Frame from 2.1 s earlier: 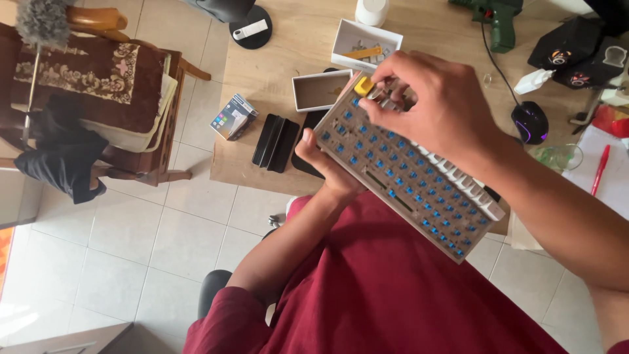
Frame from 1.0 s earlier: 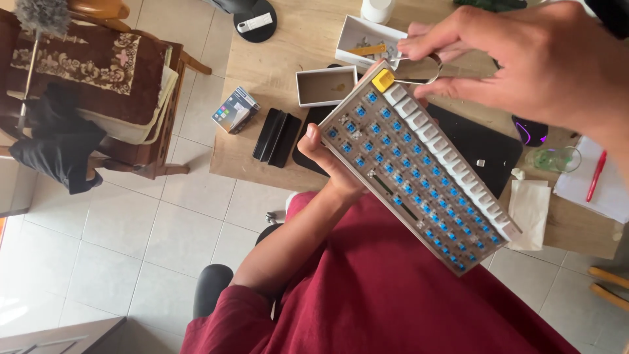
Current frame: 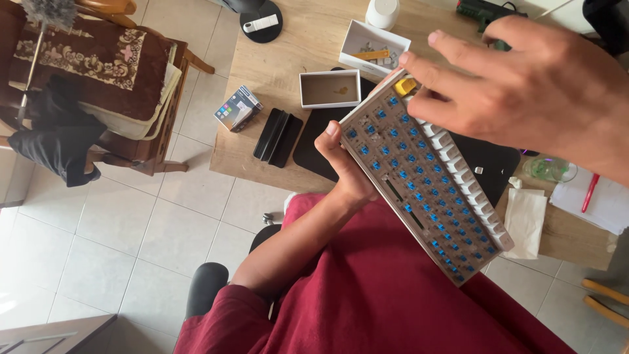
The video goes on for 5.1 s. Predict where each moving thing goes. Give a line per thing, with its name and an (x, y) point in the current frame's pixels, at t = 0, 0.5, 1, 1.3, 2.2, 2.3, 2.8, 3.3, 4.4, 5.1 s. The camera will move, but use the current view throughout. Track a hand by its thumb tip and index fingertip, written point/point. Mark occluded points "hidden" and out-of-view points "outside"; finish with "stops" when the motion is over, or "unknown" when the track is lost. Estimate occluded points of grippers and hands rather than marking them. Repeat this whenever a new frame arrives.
metal keycap puller: (428, 72) (437, 75) (439, 67) (440, 67) (437, 66) (437, 66) (439, 69) hidden (428, 104) (410, 121)
left hand: (325, 125)/(387, 103) (328, 124)/(393, 99) (331, 122)/(400, 79) (335, 122)/(404, 78) (338, 123)/(400, 83) (334, 124)/(401, 73) (330, 127)/(410, 71) (333, 127)/(403, 73) (324, 150)/(392, 72) (323, 158)/(389, 80)
right hand: (438, 83)/(435, 77) (427, 98)/(418, 50) (424, 87)/(432, 63) (429, 77)/(448, 60) (426, 81)/(446, 64) (432, 80)/(443, 56) (430, 76)/(451, 54) (409, 111)/(442, 77) (411, 113)/(435, 91) (404, 127)/(429, 116)

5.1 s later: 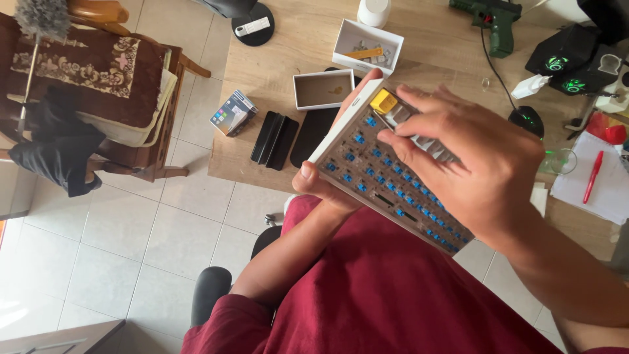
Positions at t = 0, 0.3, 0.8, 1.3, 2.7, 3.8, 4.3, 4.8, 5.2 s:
white mechanical keyboard with blue switches: (405, 172) (396, 174) (398, 179) (404, 180) (400, 186) (403, 183) (403, 188) (405, 189) (409, 190)
metal keycap puller: (389, 124) (395, 142) (390, 138) (404, 142) (405, 162) (412, 155) (404, 160) (396, 162) (399, 156)
left hand: (306, 164)/(372, 81) (303, 172)/(376, 86) (302, 176)/(382, 85) (304, 176)/(387, 89) (366, 150)/(379, 99) (320, 187)/(386, 94) (359, 152)/(382, 106) (309, 209)/(381, 104) (322, 193)/(381, 108)
right hand: (384, 130)/(407, 119) (390, 133)/(411, 121) (389, 148)/(404, 151) (401, 152)/(419, 128) (408, 148)/(422, 149) (396, 165)/(418, 135) (406, 171)/(424, 147) (420, 182)/(416, 165) (427, 164)/(425, 150)

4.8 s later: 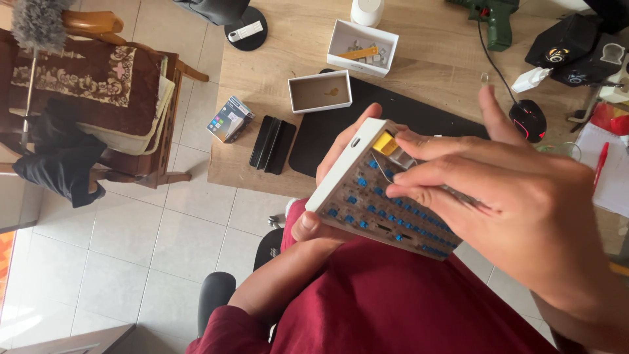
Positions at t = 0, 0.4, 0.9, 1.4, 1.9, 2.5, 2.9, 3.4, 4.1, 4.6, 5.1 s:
white mechanical keyboard with blue switches: (398, 195) (403, 195) (396, 190) (395, 187) (392, 186) (393, 186) (392, 185) (395, 180) (390, 175) (379, 170) (381, 168)
metal keycap puller: (387, 169) (391, 162) (394, 152) (398, 150) (402, 152) (405, 153) (407, 154) (404, 139) (408, 145) hidden hidden
yellow keycap: (385, 144) (385, 144) (385, 144) (385, 144) (385, 144) (388, 135) (388, 134) (384, 123) (392, 134) (412, 140) hidden
left hand: (301, 219)/(373, 107) (313, 202)/(375, 110) (338, 179)/(366, 108) (320, 210)/(369, 105) (317, 209)/(367, 108) (320, 205)/(367, 109) (320, 204)/(368, 106) (341, 184)/(377, 111) (303, 164)/(340, 97) (300, 164)/(333, 98) (296, 162)/(332, 99)
right hand: (412, 188)/(407, 172) (420, 169)/(416, 156) (395, 174)/(428, 142) (396, 172)/(413, 136) (396, 164)/(419, 129) (388, 159)/(441, 136) (386, 151)/(427, 136) (382, 141)/(420, 128) (386, 149)/(424, 142) (408, 145)/(423, 150) (399, 153)/(425, 161)

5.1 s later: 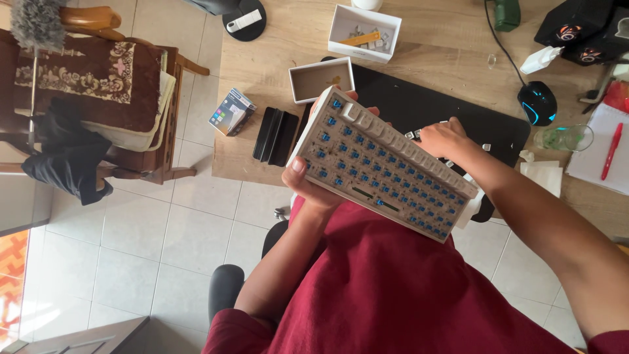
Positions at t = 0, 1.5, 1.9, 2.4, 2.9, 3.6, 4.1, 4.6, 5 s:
white mechanical keyboard with blue switches: (383, 164) (387, 152) (387, 149) (389, 148) (390, 154) (388, 151) stops
metal keycap puller: hidden (396, 101) (396, 85) (406, 97) (408, 92) (412, 84) (407, 113) (411, 102) (413, 94)
left hand: (296, 162)/(331, 93) (308, 130)/(361, 67) (319, 128)/(364, 64) (318, 130)/(367, 66) (328, 141)/(374, 65) (325, 143)/(370, 68) (324, 142)/(374, 66) (324, 150)/(377, 64) (317, 143)/(368, 66)
right hand: (406, 142)/(432, 150) (384, 127)/(425, 106) (400, 111)/(451, 86) (398, 123)/(454, 100) (412, 136)/(467, 114) (412, 115)/(454, 82) (403, 131)/(453, 103) (403, 137)/(451, 96) (418, 112)/(451, 97)

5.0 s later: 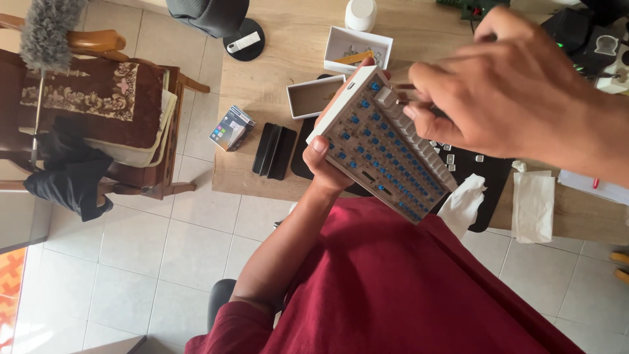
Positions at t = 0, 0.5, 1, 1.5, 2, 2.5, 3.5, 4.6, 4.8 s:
white mechanical keyboard with blue switches: (384, 146) (385, 147) (389, 149) (389, 148) (386, 143) (390, 145) (391, 148) (392, 141) (394, 128)
metal keycap puller: (408, 94) (423, 88) (420, 97) (401, 76) (396, 86) (387, 82) (389, 98) (391, 94) hidden
left hand: (319, 138)/(365, 71) (312, 132)/(362, 65) (303, 125)/(361, 66) (307, 127)/(363, 71) (308, 137)/(355, 70) (315, 138)/(354, 76) (320, 143)/(356, 74) (332, 125)/(359, 72) (341, 120)/(352, 75)
right hand: (413, 111)/(442, 96) (443, 83)/(416, 74) (425, 98)/(437, 93) (409, 99)/(424, 103) (399, 99)/(411, 106) (391, 87)/(397, 117) (391, 86)/(408, 118) (381, 83)/(392, 108) (368, 79)/(376, 101)

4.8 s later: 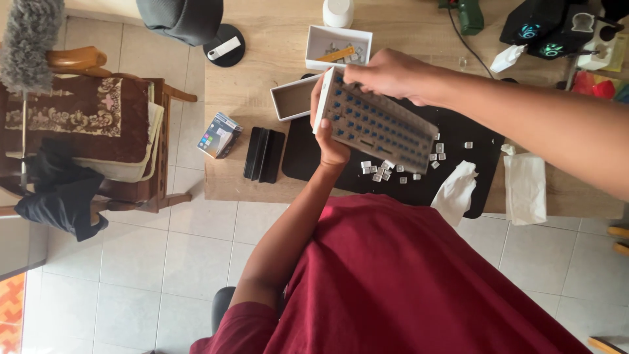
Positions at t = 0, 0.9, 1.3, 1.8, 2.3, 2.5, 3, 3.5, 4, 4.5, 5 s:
white mechanical keyboard with blue switches: (376, 123) (365, 110) (364, 113) (363, 126) stops
white keycap: hidden hidden hidden hidden hidden hidden hidden (321, 125) (258, 93) hidden hidden
left hand: (321, 119)/(330, 73) (324, 113)/(317, 86) (320, 117)/(319, 94) (312, 140)/(324, 134) (322, 159)/(308, 141) (331, 166)/(311, 121) (333, 165)/(319, 123) (334, 164)/(319, 126) (334, 164)/(318, 117) (266, 103)/(266, 101) (261, 113)/(259, 109)
right hand: (347, 76)/(357, 97) (333, 88)/(356, 101) (328, 92)/(345, 104) (319, 120)/(339, 124) (317, 133)/(335, 136) (318, 134)/(337, 137) (315, 131)/(331, 132) (315, 131)/(330, 129) (340, 128)/(349, 128) (332, 117)/(343, 111) (332, 117)/(343, 112)

